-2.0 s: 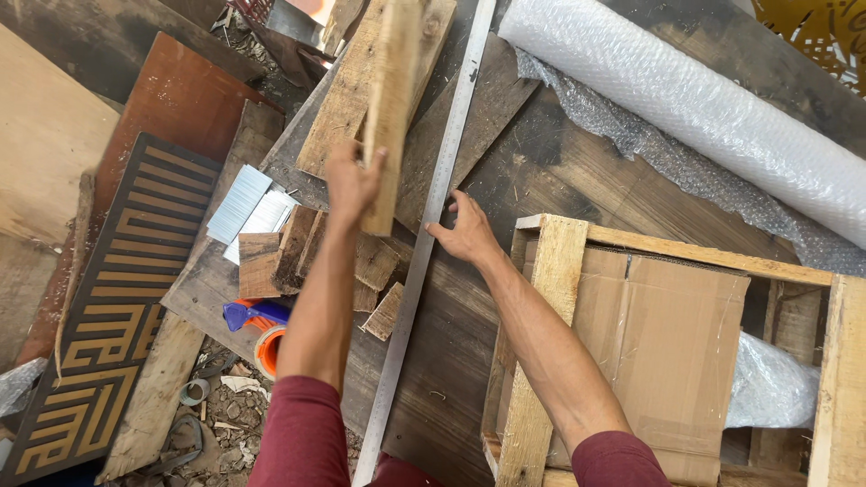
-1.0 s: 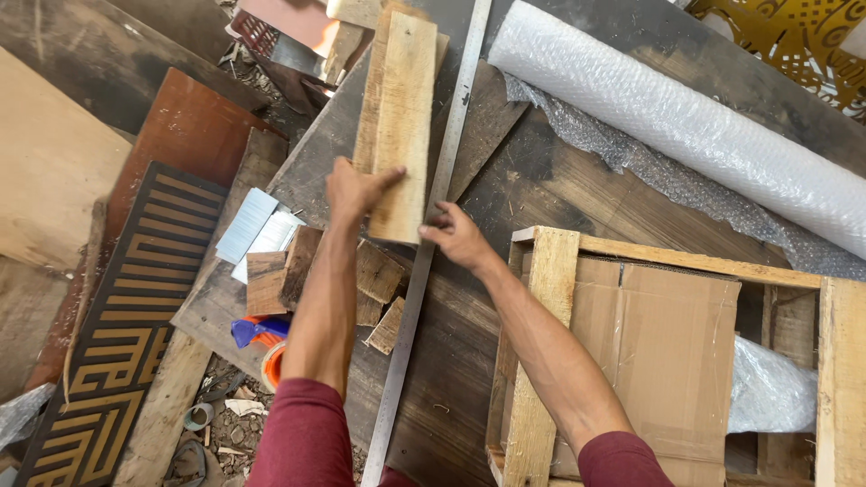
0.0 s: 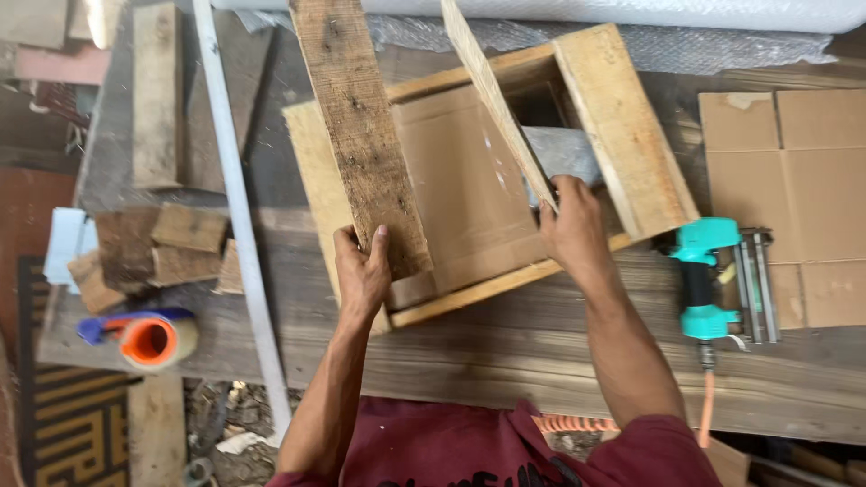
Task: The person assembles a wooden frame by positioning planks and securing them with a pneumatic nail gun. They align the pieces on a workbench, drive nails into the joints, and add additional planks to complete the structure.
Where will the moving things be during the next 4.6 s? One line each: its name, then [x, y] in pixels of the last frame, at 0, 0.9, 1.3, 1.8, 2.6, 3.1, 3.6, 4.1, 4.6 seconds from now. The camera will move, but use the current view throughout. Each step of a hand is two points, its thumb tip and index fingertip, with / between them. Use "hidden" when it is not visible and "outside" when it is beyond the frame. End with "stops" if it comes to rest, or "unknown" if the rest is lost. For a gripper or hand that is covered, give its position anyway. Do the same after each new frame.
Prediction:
pale rough wooden plank: [498, 106] [511, 163] [510, 166] [516, 161] [512, 165] [517, 166] [522, 158] stops
brown wooden plank with nail holes: [357, 129] [446, 198] [446, 198] [446, 198] [446, 198] [446, 198] [440, 196] stops
left hand: [380, 227]/[363, 231] [564, 301]/[536, 232] [558, 289]/[524, 229] [553, 287]/[526, 228] [558, 289]/[525, 231] [557, 295]/[530, 239] [473, 315]/[441, 266] [472, 312]/[436, 271] [470, 311]/[437, 273]
right hand: [542, 205]/[549, 185] [591, 283]/[577, 225] [596, 277]/[579, 229] [592, 274]/[580, 237] [586, 273]/[575, 238] [583, 279]/[576, 238] [495, 319]/[482, 259] [482, 306]/[475, 269] [481, 306]/[477, 273]

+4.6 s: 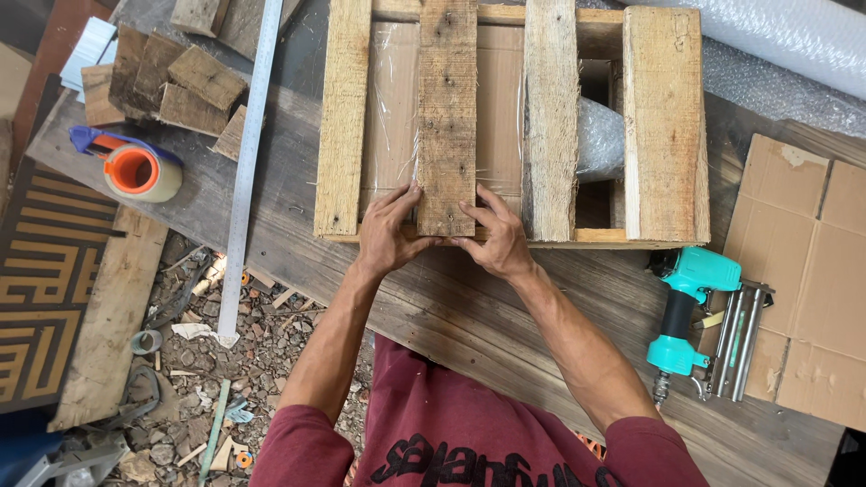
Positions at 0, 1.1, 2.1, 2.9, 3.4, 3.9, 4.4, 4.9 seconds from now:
brown wooden plank with nail holes: [447, 115] [447, 112] [448, 117] [447, 113] [447, 132] stops
left hand: [440, 241]/[422, 190] [440, 246]/[421, 190] [466, 2]/[442, 9] [473, 2]/[457, 5] outside stops
right hand: [454, 241]/[461, 206] [457, 242]/[463, 207] [445, 245]/[432, 177] [440, 244]/[431, 176] [456, 43]/[463, 14] [465, 15]/outside [467, 9]/outside [468, 18]/outside

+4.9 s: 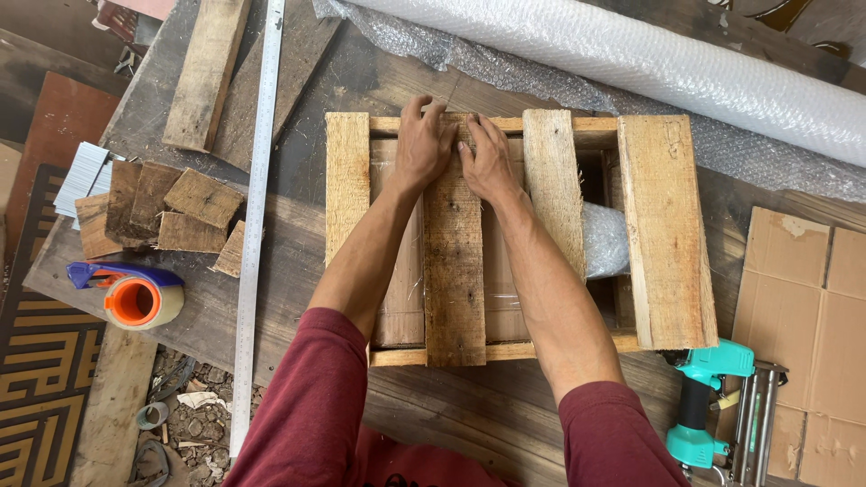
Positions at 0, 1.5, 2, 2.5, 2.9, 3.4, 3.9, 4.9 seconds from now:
left hand: [452, 122]/[445, 109] [440, 380]/[431, 331] [445, 374]/[433, 325] [446, 373]/[432, 324] [446, 374]/[433, 324] [446, 374]/[433, 325] [446, 383]/[431, 332] [551, 377]/[550, 334]
right hand: [463, 144]/[467, 118] [477, 376]/[478, 334] [471, 369]/[476, 331] [470, 368]/[475, 331] [470, 369]/[475, 331] [472, 369]/[478, 331] [473, 376]/[482, 336] [574, 369]/[577, 332]

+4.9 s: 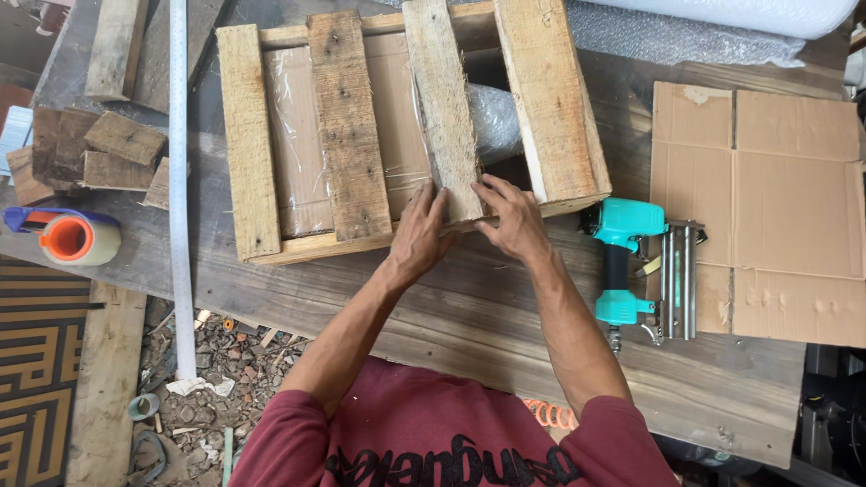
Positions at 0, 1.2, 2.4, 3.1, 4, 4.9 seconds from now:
left hand: [457, 238]/[446, 192] [455, 229]/[443, 191] [458, 230]/[445, 192] [508, 245]/[503, 200] [631, 267]/[618, 261] [580, 287]/[559, 279]
right hand: [477, 226]/[470, 186] [475, 224]/[472, 189] [476, 224]/[472, 189] [569, 226]/[595, 201] [621, 279]/[633, 275] [607, 331]/[605, 324]

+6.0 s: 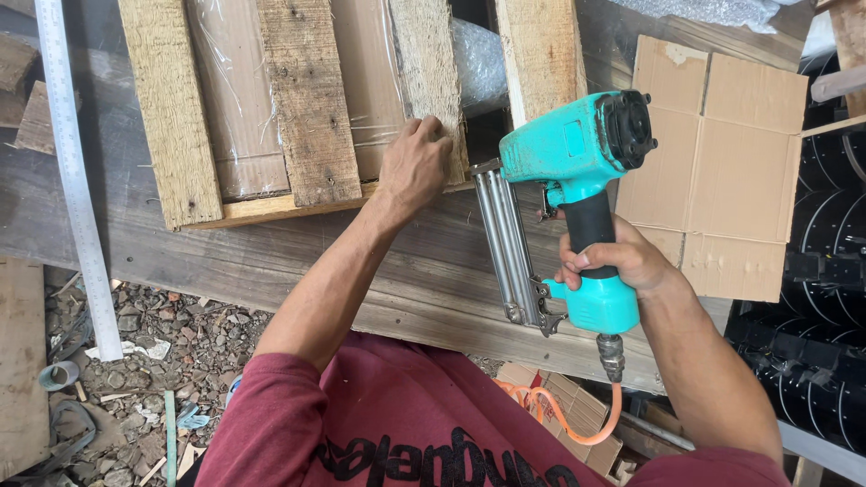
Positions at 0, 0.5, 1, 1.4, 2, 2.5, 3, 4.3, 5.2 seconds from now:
teal pneumatic nail gun: [582, 210] [582, 211] [565, 215] [510, 216] [487, 217] [534, 207] [541, 205] [563, 174] [580, 137]
left hand: [445, 151]/[444, 157] [444, 151]/[444, 158] [421, 149]/[437, 149] [412, 146]/[432, 149] [417, 146]/[426, 155] [412, 145]/[428, 154] [416, 148]/[428, 154] [429, 131]/[428, 151] [423, 139]/[436, 144]
right hand: [571, 267]/[560, 250] [573, 273]/[569, 266] [561, 283]/[554, 274] [509, 286]/[509, 279] [487, 284]/[485, 273] [531, 277]/[529, 267] [538, 275]/[534, 268] [565, 218]/[569, 227] [593, 181]/[605, 178]

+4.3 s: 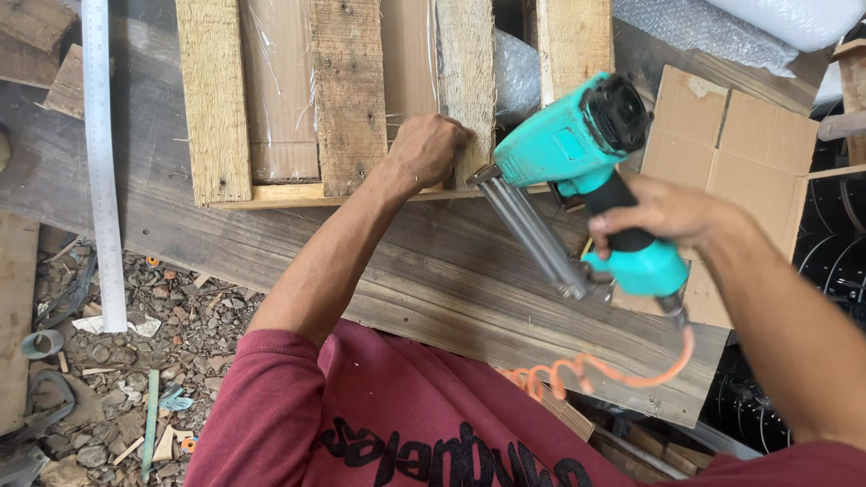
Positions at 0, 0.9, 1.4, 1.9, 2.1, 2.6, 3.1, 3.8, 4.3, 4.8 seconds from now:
teal pneumatic nail gun: [595, 189] [615, 156] [620, 162] [617, 172] [617, 167] [651, 163] [629, 188] [636, 206] [655, 216] [656, 227]
left hand: [463, 134]/[458, 154] [455, 142]/[467, 148] [455, 138]/[465, 149] [450, 141]/[460, 154] [450, 139]/[464, 151] [452, 138]/[464, 145] [466, 146]/[462, 156] [387, 133]/[335, 85] [400, 151]/[343, 89] [397, 143]/[349, 93]
right hand: [594, 232]/[595, 241] [624, 200]/[637, 197] [624, 210]/[642, 211] [621, 216]/[638, 219] [617, 212]/[639, 213] [634, 206]/[649, 200] [631, 243]/[616, 193] [619, 255]/[630, 223] [636, 244]/[658, 228] [632, 259]/[659, 234]

